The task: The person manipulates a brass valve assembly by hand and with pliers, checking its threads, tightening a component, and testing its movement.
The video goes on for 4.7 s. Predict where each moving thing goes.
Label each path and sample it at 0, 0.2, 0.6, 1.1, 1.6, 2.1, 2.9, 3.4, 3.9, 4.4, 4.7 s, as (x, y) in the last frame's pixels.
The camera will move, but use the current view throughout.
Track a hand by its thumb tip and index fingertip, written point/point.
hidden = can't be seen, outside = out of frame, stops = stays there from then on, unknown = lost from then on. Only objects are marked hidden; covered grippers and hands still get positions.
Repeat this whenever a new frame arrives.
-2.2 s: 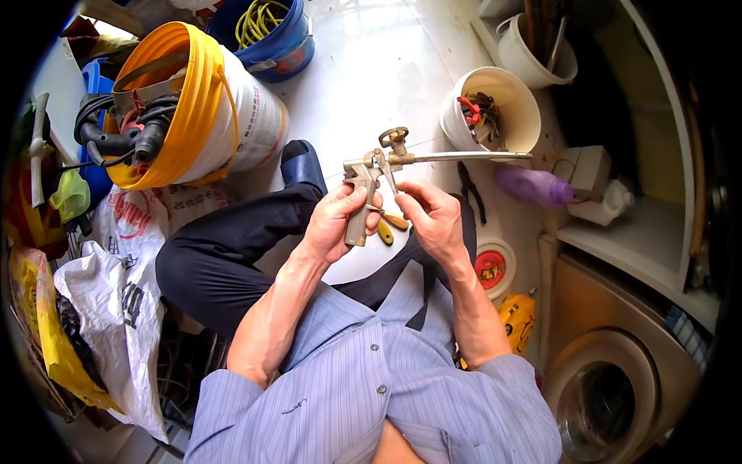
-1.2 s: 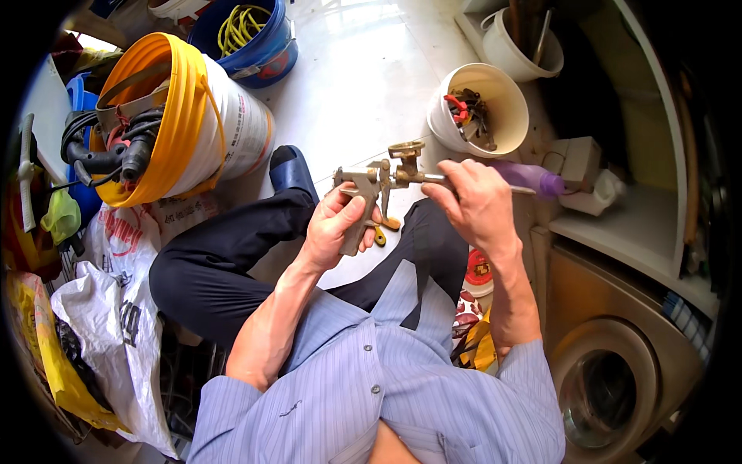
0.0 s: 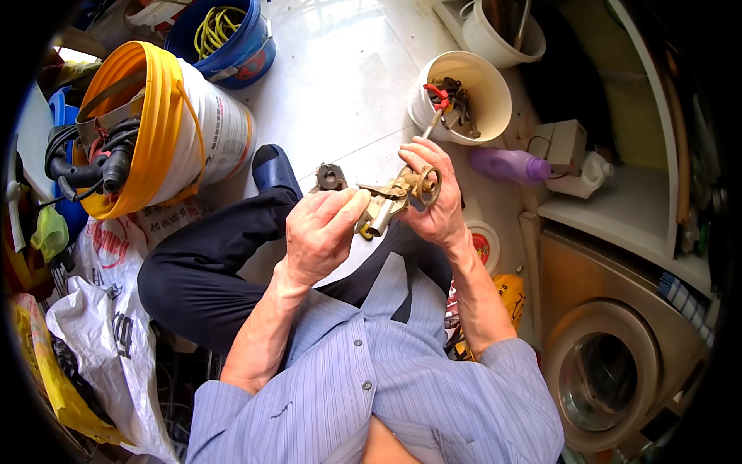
brass valve gun assembly with long metal barrel: (403, 188) (398, 178) (363, 161) (364, 157) (369, 157) (382, 169) (386, 196) (376, 198) (397, 211) (411, 201) (421, 196)
left hand: (350, 214)/(366, 193) (357, 212)/(358, 193) (339, 194)/(345, 195) (334, 186)/(354, 195) (334, 185)/(354, 198) (346, 193)/(357, 206) (364, 224)/(365, 250) (364, 229)/(358, 246) (377, 244)/(370, 241) (392, 240)/(387, 209) (413, 257)/(422, 225)
right hand: (384, 204)/(407, 154) (380, 198)/(408, 149) (362, 207)/(370, 192) (372, 198)/(377, 195) (409, 177)/(414, 160) (418, 172)/(439, 166) (430, 198)/(462, 191) (413, 197)/(445, 192) (428, 198)/(446, 175) (443, 197)/(463, 178) (455, 201)/(475, 193)

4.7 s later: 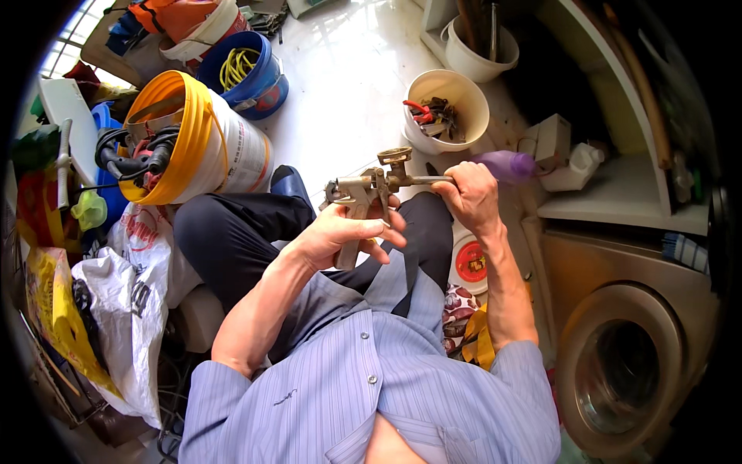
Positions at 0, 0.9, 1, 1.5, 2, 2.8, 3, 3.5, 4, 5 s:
brass valve gun assembly with long metal barrel: (394, 181) (407, 181) (407, 179) (429, 160) (423, 151) (398, 149) (401, 157) (422, 170) (424, 166) (434, 187)
left hand: (382, 223)/(395, 204) (402, 223)/(405, 194) (398, 225)/(404, 195) (403, 197)/(417, 182) (391, 179)/(410, 171) (368, 162)/(407, 162) (363, 161)/(405, 171) (379, 166)/(397, 201) (376, 155)/(406, 180) (396, 202)/(402, 215)
right hand: (428, 186)/(450, 181) (433, 195)/(448, 181) (411, 211)/(425, 197) (404, 195)/(418, 181) (416, 188)/(425, 176) (387, 198)/(397, 180) (450, 181)/(469, 158) (469, 192)/(489, 196) (472, 203)/(484, 205) (473, 220)/(486, 220)

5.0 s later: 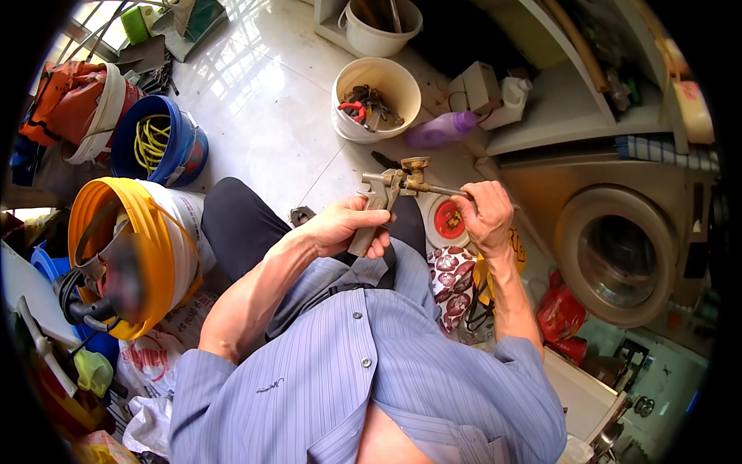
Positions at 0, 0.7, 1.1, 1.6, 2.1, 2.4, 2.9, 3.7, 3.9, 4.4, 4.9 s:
brass valve gun assembly with long metal barrel: (409, 183) (399, 186) (390, 187) (388, 188) (387, 191) (379, 191) (384, 178) (347, 175) (346, 175) (364, 184) (375, 177)
pliers with blue and yellow handles: (388, 162) (388, 162) (388, 162) (388, 162) (388, 162) (388, 162) (388, 162) (388, 162) (388, 162) (428, 186) (461, 202)
left hand: (384, 213)/(391, 220) (380, 219)/(373, 219) (378, 214)/(364, 225) (371, 211)/(364, 225) (374, 218)/(362, 236) (370, 223)/(359, 238) (366, 204)/(375, 225) (334, 203)/(343, 221) (336, 203)/(344, 224) (345, 228)/(342, 217) (337, 220)/(342, 202)
right hand: (455, 197)/(467, 193) (440, 202)/(454, 197) (429, 200)/(447, 199) (430, 199)/(455, 198) (426, 198)/(448, 200) (418, 199)/(437, 193) (373, 219)/(376, 210) (409, 193)/(414, 170) (400, 189)/(404, 169) (422, 206)/(420, 207) (434, 243)/(420, 218)

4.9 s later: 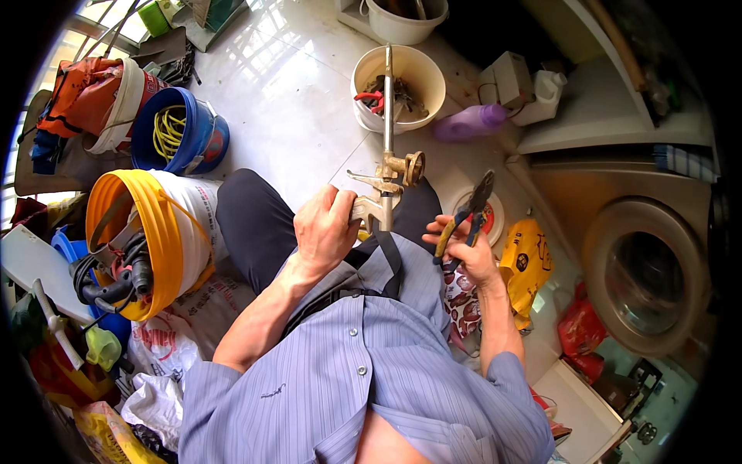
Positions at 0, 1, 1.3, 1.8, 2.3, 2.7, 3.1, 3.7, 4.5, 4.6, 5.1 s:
brass valve gun assembly with long metal barrel: (388, 174) (363, 153) (368, 154) (375, 156) (380, 149) (377, 148) (379, 153) (379, 153) (370, 153) stops
pliers with blue and yellow handles: (468, 212) (373, 227) (373, 221) (377, 221) (375, 216) (372, 213) (371, 214) (365, 217) (367, 219) (367, 217) (363, 209)
left hand: (347, 217)/(351, 199) (338, 176)/(350, 191) (338, 177)/(358, 183) (351, 184)/(371, 188) (353, 170)/(368, 193) (364, 179)/(364, 195) (370, 193)/(362, 202) (369, 194)/(365, 194) (360, 196)/(358, 203) (360, 194)/(359, 202) (350, 177)/(358, 203)
right hand: (451, 247)/(439, 219) (403, 273)/(383, 257) (402, 267)/(378, 255) (397, 268)/(380, 251) (391, 261)/(379, 248) (393, 260)/(379, 247) (394, 262)/(381, 247) (390, 258)/(374, 250) (380, 262)/(363, 249) (379, 262)/(362, 248) (374, 255)/(361, 240)

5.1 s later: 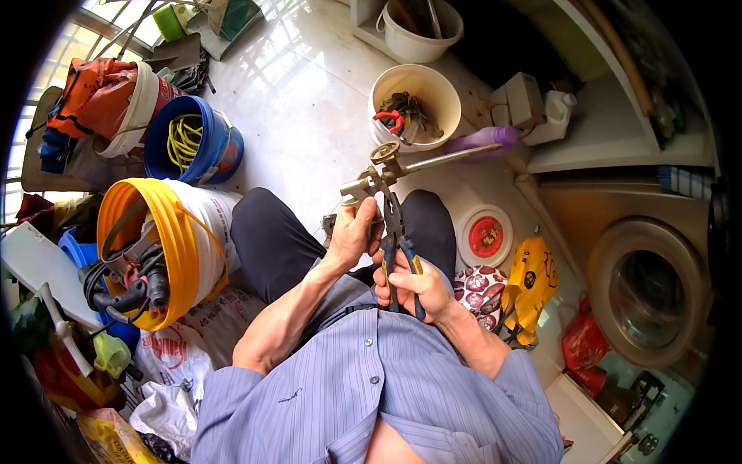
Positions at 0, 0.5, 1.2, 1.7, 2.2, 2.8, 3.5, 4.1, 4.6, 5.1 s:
brass valve gun assembly with long metal barrel: (390, 173) (382, 164) (390, 172) (384, 170) (384, 176) (381, 169) (382, 159) (387, 159) (406, 179) (394, 160)
pliers with blue and yellow handles: (395, 238) (399, 240) (389, 230) (388, 230) (396, 240) (390, 238) (368, 220) (387, 223) (415, 243) (396, 227)
left hand: (370, 197)/(376, 222) (372, 198)/(370, 210) (354, 195)/(385, 208) (358, 202)/(379, 212) (366, 216)/(362, 206) (371, 215)/(366, 208) (375, 225)/(374, 209) (377, 202)/(370, 190) (380, 215)/(367, 209) (394, 217)/(390, 199)
right hand: (392, 275)/(378, 259) (400, 280)/(382, 266) (392, 283)/(367, 258) (396, 286)/(364, 258) (419, 280)/(368, 266) (406, 276)/(362, 261) (360, 239)/(344, 226) (384, 255)/(365, 250) (414, 276)/(399, 275) (391, 250)/(369, 249)

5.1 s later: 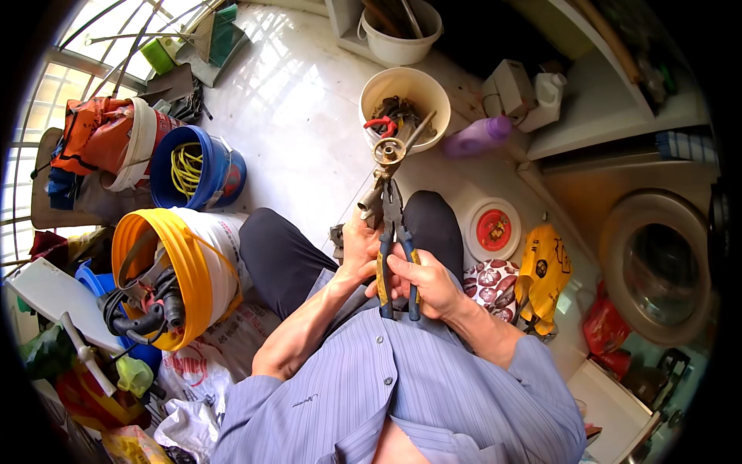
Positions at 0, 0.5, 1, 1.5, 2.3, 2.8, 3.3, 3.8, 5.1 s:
brass valve gun assembly with long metal barrel: (387, 166) (379, 179) (389, 172) (379, 169) (363, 192) (379, 196) (390, 173) (381, 208) (367, 198)
pliers with blue and yellow handles: (394, 231) (393, 240) (404, 230) (397, 233) (384, 251) (400, 260) (407, 238) (401, 268) (392, 260)
left hand: (394, 221)/(388, 204) (373, 224)/(373, 212) (382, 219)/(373, 223) (382, 216)/(384, 208) (365, 230)/(353, 225) (365, 231)/(353, 221) (393, 223)/(391, 220) (389, 251)/(391, 248) (364, 231)/(363, 216)
right hand: (391, 254)/(371, 256) (392, 262)/(382, 263) (402, 264)/(392, 263) (400, 250)/(379, 266) (385, 283)/(374, 282) (407, 296)/(398, 292) (407, 275)/(389, 267) (396, 292)/(383, 294) (397, 302)/(381, 302)

